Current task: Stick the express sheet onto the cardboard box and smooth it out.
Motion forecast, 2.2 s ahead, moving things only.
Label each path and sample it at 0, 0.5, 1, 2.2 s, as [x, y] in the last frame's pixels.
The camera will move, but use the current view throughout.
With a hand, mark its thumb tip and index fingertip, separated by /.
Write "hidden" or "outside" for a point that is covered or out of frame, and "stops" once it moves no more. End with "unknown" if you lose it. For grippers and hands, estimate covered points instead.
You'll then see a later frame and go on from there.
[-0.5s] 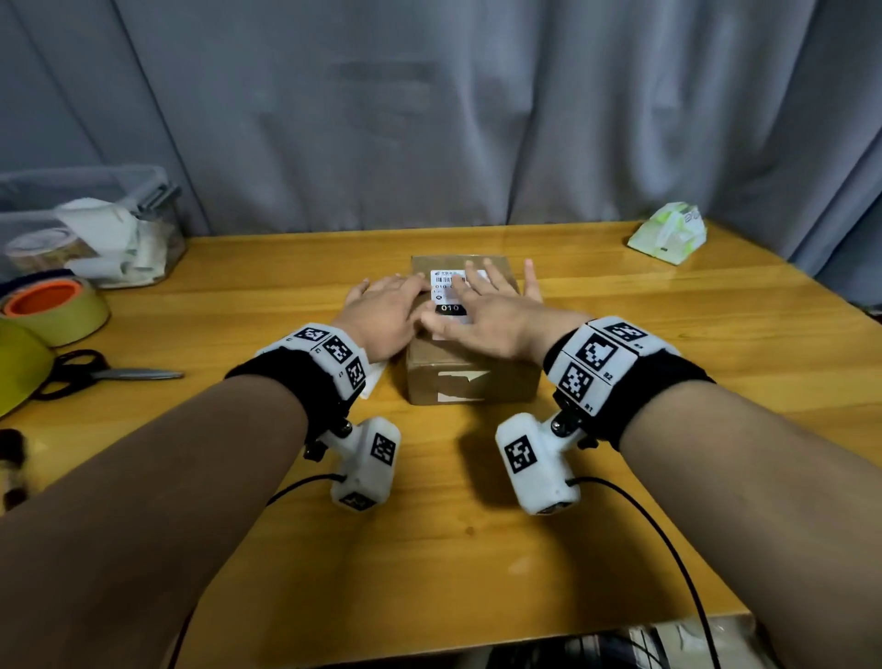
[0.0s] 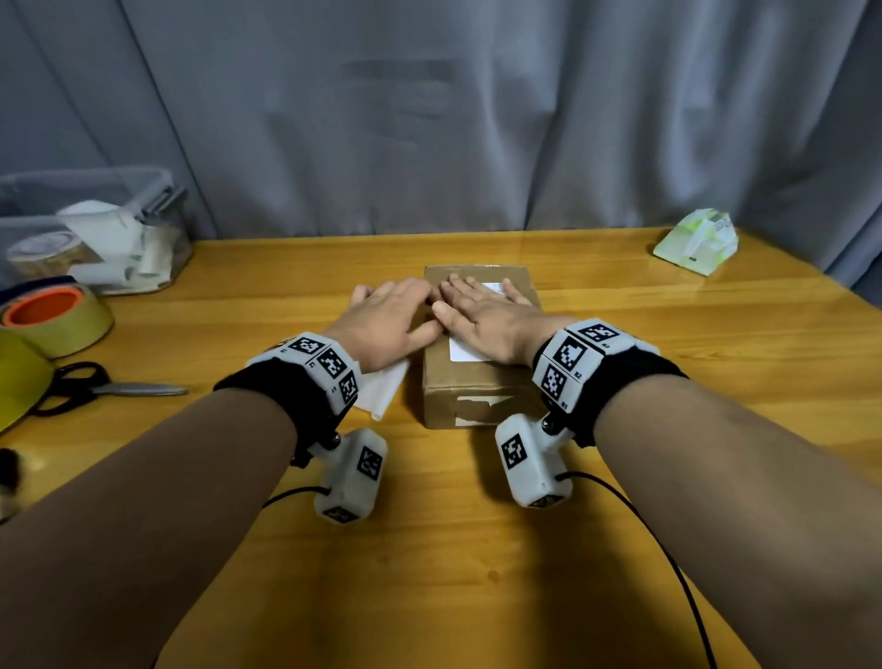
left hand: [442, 318]/[437, 298] [482, 315]/[480, 288] [483, 336]/[463, 294] [464, 325]/[445, 272]
right hand: [434, 308]/[442, 284] [476, 310]/[486, 280] [484, 324]/[478, 296] [471, 321]/[476, 280]

